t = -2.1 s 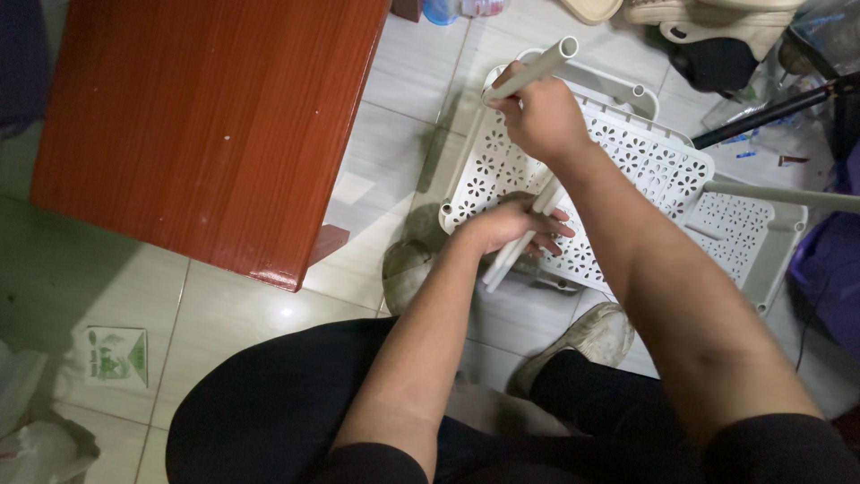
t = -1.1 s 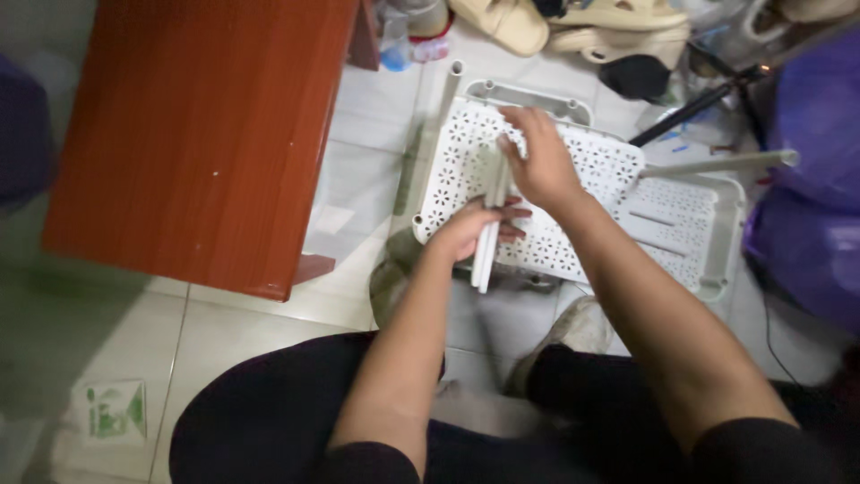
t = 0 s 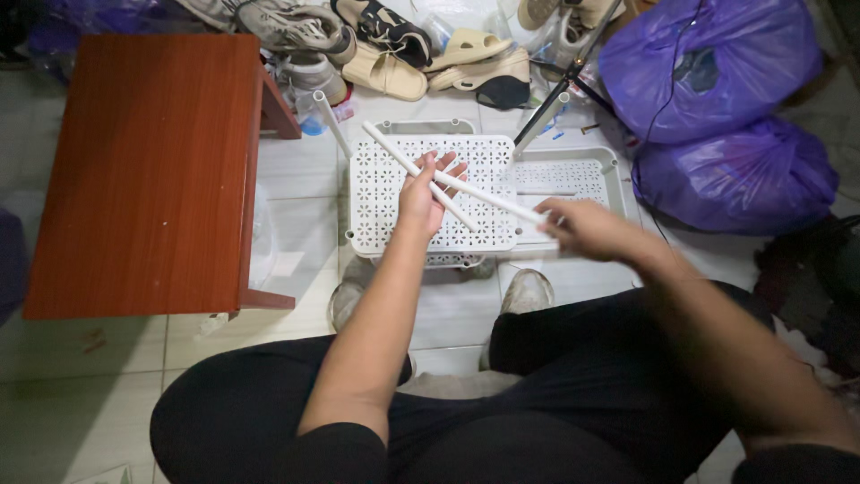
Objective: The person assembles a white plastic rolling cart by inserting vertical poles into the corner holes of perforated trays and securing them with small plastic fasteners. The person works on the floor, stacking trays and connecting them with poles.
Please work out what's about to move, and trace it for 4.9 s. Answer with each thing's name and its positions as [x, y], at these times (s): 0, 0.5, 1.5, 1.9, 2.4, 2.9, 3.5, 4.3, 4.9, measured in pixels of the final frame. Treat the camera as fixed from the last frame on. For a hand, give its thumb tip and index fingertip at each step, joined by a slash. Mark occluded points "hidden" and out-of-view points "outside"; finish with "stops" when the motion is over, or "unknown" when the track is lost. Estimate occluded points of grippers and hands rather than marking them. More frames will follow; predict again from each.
white plastic pole: [489, 198] [532, 161] [550, 206] [546, 206] [545, 210] [545, 205] [543, 208] [542, 205] [550, 222]
white plastic pole: [419, 176] [473, 201] [430, 194] [427, 195] [427, 196] [426, 197] [426, 196] [426, 198] [450, 185]
left hand: [427, 159]/[434, 156] [481, 178]/[495, 193] [448, 216]/[425, 206] [450, 215]/[425, 207] [450, 216]/[424, 208] [450, 216]/[424, 208] [450, 215]/[424, 209] [451, 216]/[426, 209] [466, 201]/[456, 192]
right hand: [538, 230]/[535, 218] [537, 160]/[535, 154] [546, 219]/[544, 209] [539, 219]/[539, 210] [540, 222]/[539, 213] [539, 218]/[538, 210] [530, 218]/[540, 210] [540, 221]/[540, 208] [601, 184]/[578, 165]

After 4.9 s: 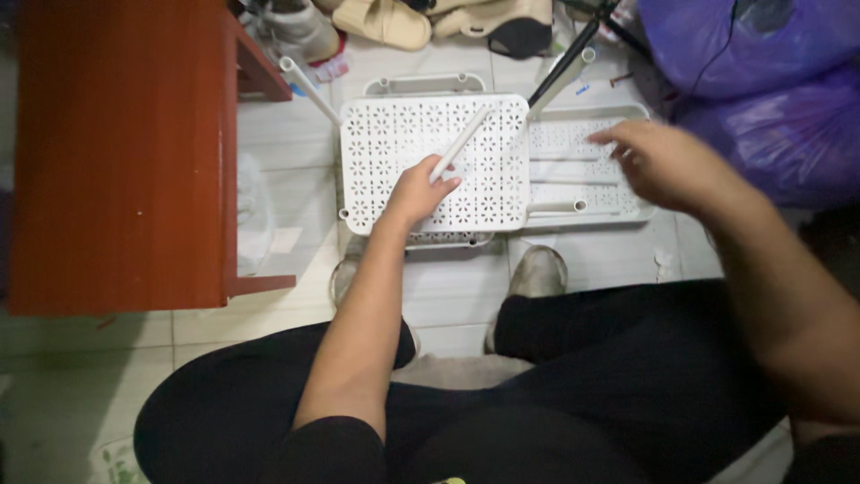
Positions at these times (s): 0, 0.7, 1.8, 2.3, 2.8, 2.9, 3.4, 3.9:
white plastic pole: [443, 161] [463, 143] [385, 141] [375, 186] [374, 192] [377, 194] [364, 210] [376, 210]
left hand: [461, 180]/[450, 169] [421, 177]/[413, 165] [325, 167]/[330, 169] [350, 183]/[347, 175] [349, 183]/[347, 176] [349, 183]/[346, 176] [349, 183]/[347, 175] [355, 186]/[353, 179]
right hand: [617, 163]/[590, 140] [534, 152]/[514, 136] [339, 220]/[342, 204] [325, 217]/[316, 212] [330, 219]/[323, 215] [329, 219]/[323, 215] [318, 225]/[318, 214] [361, 234]/[349, 196]

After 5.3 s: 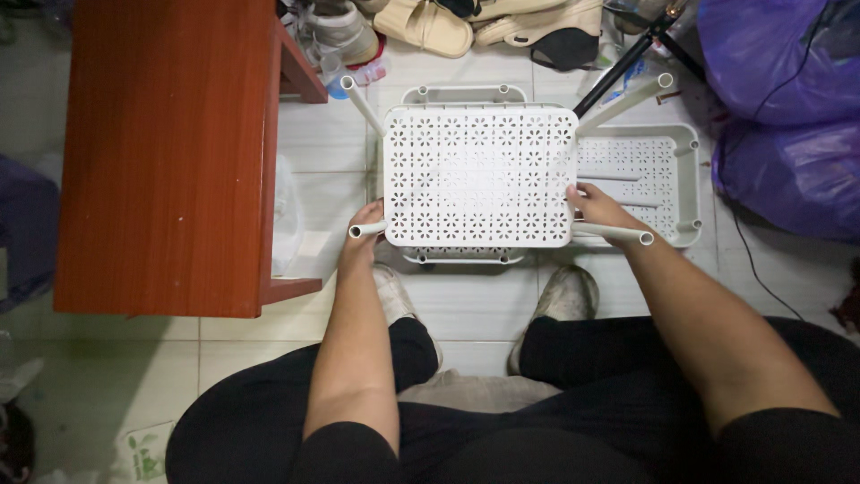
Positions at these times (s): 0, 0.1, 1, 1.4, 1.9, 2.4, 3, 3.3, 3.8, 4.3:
white perforated tray assembly: [480, 176] [480, 180] [482, 125] [471, 79] [449, 88] [365, 38] [96, 132] [82, 156] [68, 174] [81, 165]
white plastic pole: [364, 108] [364, 108] [300, 12] [234, 20] [322, 23] [187, 27] outside outside outside outside
white plastic pole: [611, 233] [611, 233] [726, 165] outside [481, 189] [408, 113] [131, 197] [95, 239] [88, 230] [96, 237]
white plastic pole: [368, 229] [368, 229] [326, 186] [365, 208] [407, 217] hidden hidden hidden hidden hidden
left hand: [383, 205]/[389, 204] [381, 203]/[387, 203] [349, 149]/[357, 139] [338, 170]/[347, 119] [378, 175]/[356, 130] [268, 119]/[241, 88] [53, 242]/[57, 222] [50, 270]/[62, 255] [41, 274]/[48, 269] [59, 268]/[60, 268]
right hand: [567, 187]/[567, 190] [561, 197]/[568, 190] [610, 150]/[591, 126] [712, 112]/[619, 93] [463, 170]/[464, 151] [414, 108]/[422, 62] [183, 171]/[200, 122] [152, 201]/[173, 154] [149, 202]/[157, 166] [188, 230]/[189, 171]

